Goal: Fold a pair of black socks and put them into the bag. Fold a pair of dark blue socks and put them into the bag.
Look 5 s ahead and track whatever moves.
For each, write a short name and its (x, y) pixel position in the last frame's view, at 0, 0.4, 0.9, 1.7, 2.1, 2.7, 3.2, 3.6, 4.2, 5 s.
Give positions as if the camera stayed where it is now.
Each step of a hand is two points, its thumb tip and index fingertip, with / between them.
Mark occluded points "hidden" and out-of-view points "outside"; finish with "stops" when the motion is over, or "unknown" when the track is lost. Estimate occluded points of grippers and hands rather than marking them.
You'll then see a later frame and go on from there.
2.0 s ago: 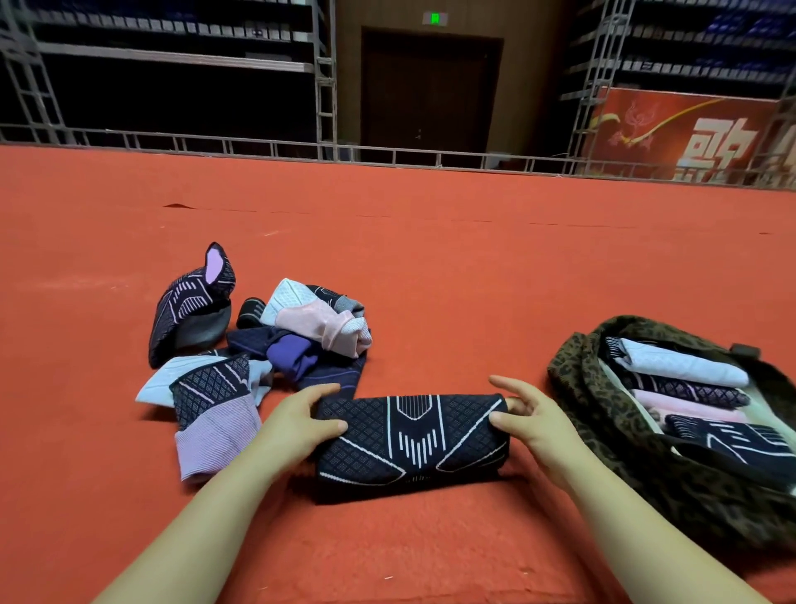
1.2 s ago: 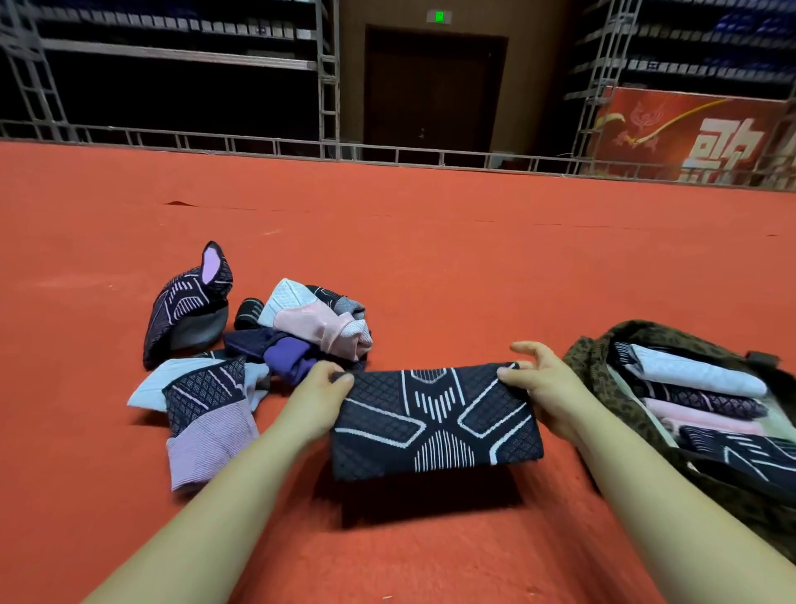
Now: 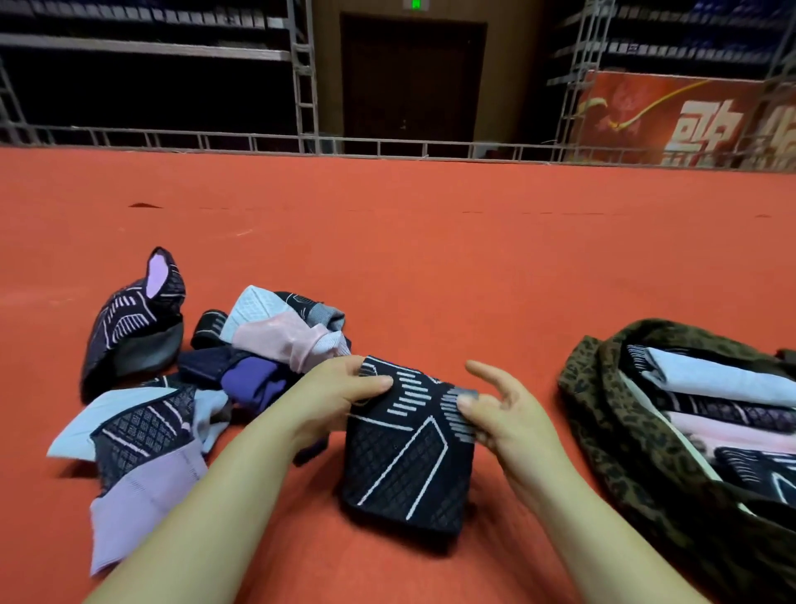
black socks with white line pattern: (408, 448) (410, 355) (418, 434) (422, 456) (419, 466) (465, 421) (680, 383) (658, 435) (748, 441) (748, 441)
dark blue socks with purple lines: (302, 384) (302, 384) (302, 384) (302, 384) (302, 384) (302, 384) (302, 384) (302, 384) (302, 384) (310, 403)
left hand: (398, 386)/(401, 381) (377, 370)/(382, 315) (382, 449)/(390, 421) (381, 424)/(377, 435) (382, 422)/(374, 412) (486, 424)/(454, 410) (753, 389)/(728, 350) (780, 457)/(713, 418) (547, 400)/(550, 396) (314, 444)/(318, 440)
right hand: (454, 404)/(459, 365) (442, 368)/(435, 339) (441, 462)/(438, 444) (450, 455)/(454, 453) (445, 440)/(454, 443) (531, 410)/(550, 401) outside outside/(784, 435) (604, 379)/(609, 340) (378, 422)/(375, 408)

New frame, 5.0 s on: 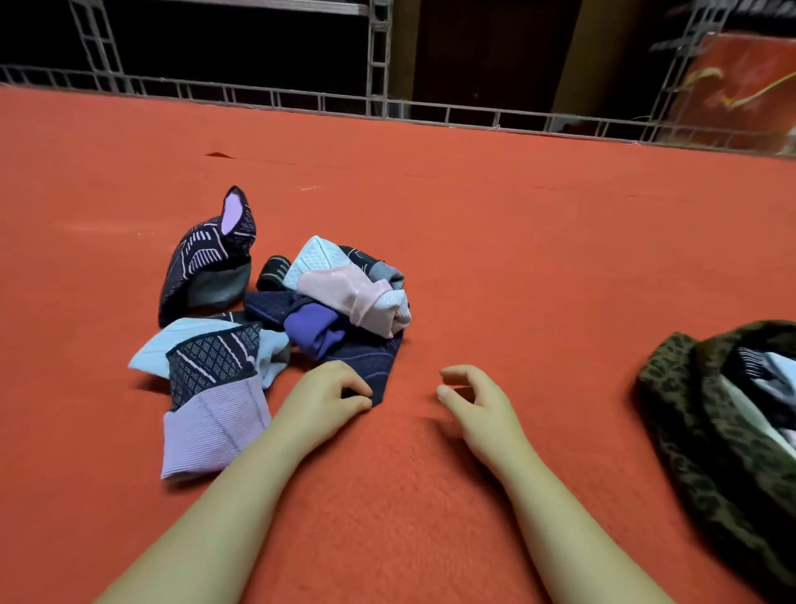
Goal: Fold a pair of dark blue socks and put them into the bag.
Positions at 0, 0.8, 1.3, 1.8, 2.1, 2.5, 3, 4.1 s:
dark blue socks with purple lines: (368, 360) (456, 410) (487, 416) (453, 399) (487, 399) (463, 397) (462, 366) (452, 485)
left hand: (370, 400)/(375, 397) (399, 293)/(401, 354) (479, 393)/(480, 366) (426, 332)/(417, 318) (445, 329)/(461, 337) (437, 350)/(430, 299) (429, 351)/(433, 331) (416, 461)/(396, 453)
right hand: (437, 389)/(436, 375) (481, 374)/(457, 369) (523, 336)/(538, 345) (489, 384)/(485, 323) (554, 329)/(553, 323) (502, 366)/(530, 308) (513, 383)/(507, 357) (493, 459)/(504, 454)

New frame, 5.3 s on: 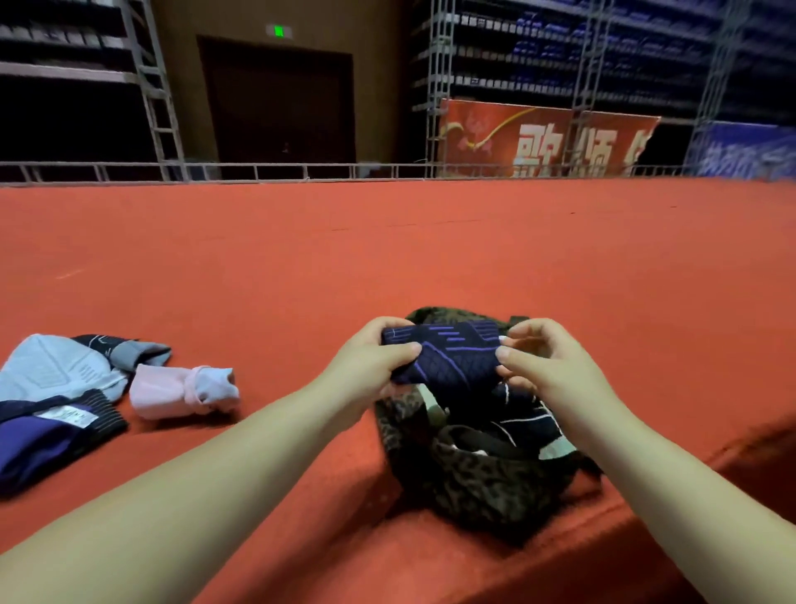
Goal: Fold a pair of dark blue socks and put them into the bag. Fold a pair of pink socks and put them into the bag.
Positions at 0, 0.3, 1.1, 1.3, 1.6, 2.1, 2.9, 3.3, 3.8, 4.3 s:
dark blue socks with purple lines: (448, 357) (515, 297) (493, 380) (487, 384) (481, 374) (481, 374) hidden hidden hidden hidden
pink socks: (183, 391) (183, 391) (183, 391) (183, 391) (183, 391) (183, 391) (140, 408) (156, 432) (143, 453) (167, 444)
left hand: (417, 347)/(418, 329) (482, 290)/(482, 273) (472, 357)/(454, 364) (464, 363)/(443, 388) (428, 345)/(413, 363) (192, 431)/(185, 446) (111, 437)/(120, 405) (128, 448)/(136, 440) (96, 469)/(126, 462) (109, 419)/(89, 446)
right hand: (497, 350)/(507, 337) (550, 276)/(537, 303) (524, 356)/(525, 355) (518, 360)/(524, 367) (504, 319)/(510, 331) (243, 391)/(252, 395) (135, 414)/(134, 422) (174, 395)/(167, 427) (164, 401)/(183, 383) (182, 413)/(191, 423)

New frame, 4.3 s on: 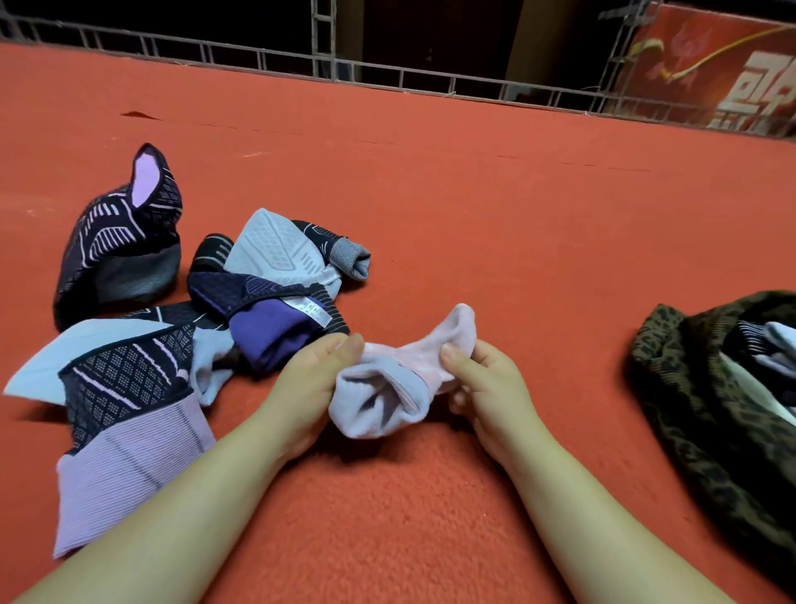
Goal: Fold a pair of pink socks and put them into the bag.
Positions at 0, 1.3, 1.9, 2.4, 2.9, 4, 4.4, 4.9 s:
pink socks: (404, 377) (413, 348) (392, 376) (392, 355) (413, 406) (410, 402) (377, 456) (391, 466)
left hand: (369, 337)/(361, 367) (371, 371)/(336, 371) (364, 358)/(352, 308) (340, 333)/(317, 282) (307, 298)/(290, 269) (373, 364)/(382, 338) (388, 371)/(398, 353) (390, 421)/(399, 409)
right hand: (441, 352)/(442, 364) (450, 347)/(463, 363) (411, 372)/(428, 392) (443, 344)/(458, 380) (431, 373)/(422, 395) (450, 328)/(445, 362) (444, 338)/(403, 371) (468, 328)/(464, 328)

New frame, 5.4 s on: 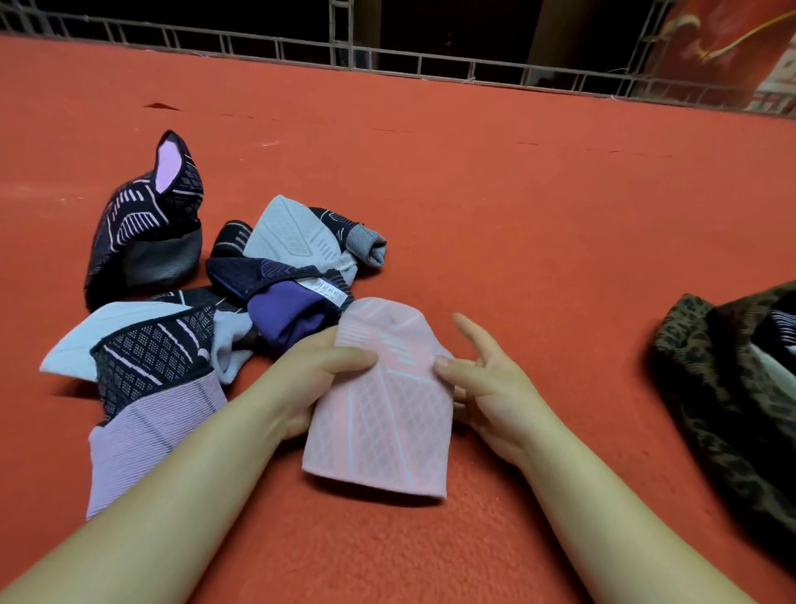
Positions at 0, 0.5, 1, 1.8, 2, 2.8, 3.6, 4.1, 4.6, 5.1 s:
pink socks: (383, 401) (452, 236) (450, 424) (431, 472) (448, 469) outside outside outside outside outside
green leopard-print bag: (734, 405) (734, 405) (734, 405) (734, 405) (734, 405) (734, 405) (734, 405) (734, 405) outside outside
left hand: (379, 360)/(393, 339) (413, 252)/(405, 260) (423, 475)/(419, 462) (412, 480)/(381, 472) (450, 472)/(424, 459) outside outside outside outside outside
right hand: (430, 366)/(445, 316) (493, 273)/(493, 252) (514, 471)/(522, 465) (472, 438)/(518, 463) (517, 442)/(540, 473) outside outside outside outside outside

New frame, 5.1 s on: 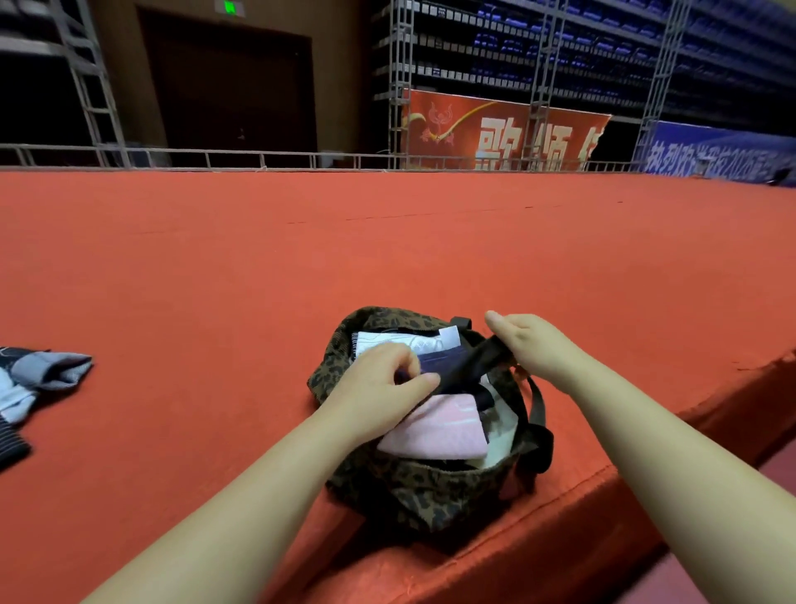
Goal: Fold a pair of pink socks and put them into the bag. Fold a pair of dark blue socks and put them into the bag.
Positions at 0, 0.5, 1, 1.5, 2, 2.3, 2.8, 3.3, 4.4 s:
green leopard-print bag: (425, 423) (429, 421) (424, 434) (419, 426) (426, 418) (425, 419) (423, 417) (414, 419) (392, 409)
left hand: (439, 371)/(420, 380) (432, 286)/(421, 282) (406, 296)/(399, 297) (354, 260)/(359, 264) (231, 285)/(233, 289) (139, 284)/(150, 273) (333, 339)/(324, 358) (208, 302)/(216, 319) (139, 449)/(146, 450)
right hand: (480, 311)/(493, 346) (431, 228)/(426, 274) (467, 275)/(433, 302) (414, 316)/(414, 343) (416, 312)/(420, 346) (370, 335)/(368, 333) (366, 346)/(361, 337) (362, 321)/(360, 350) (156, 415)/(172, 428)

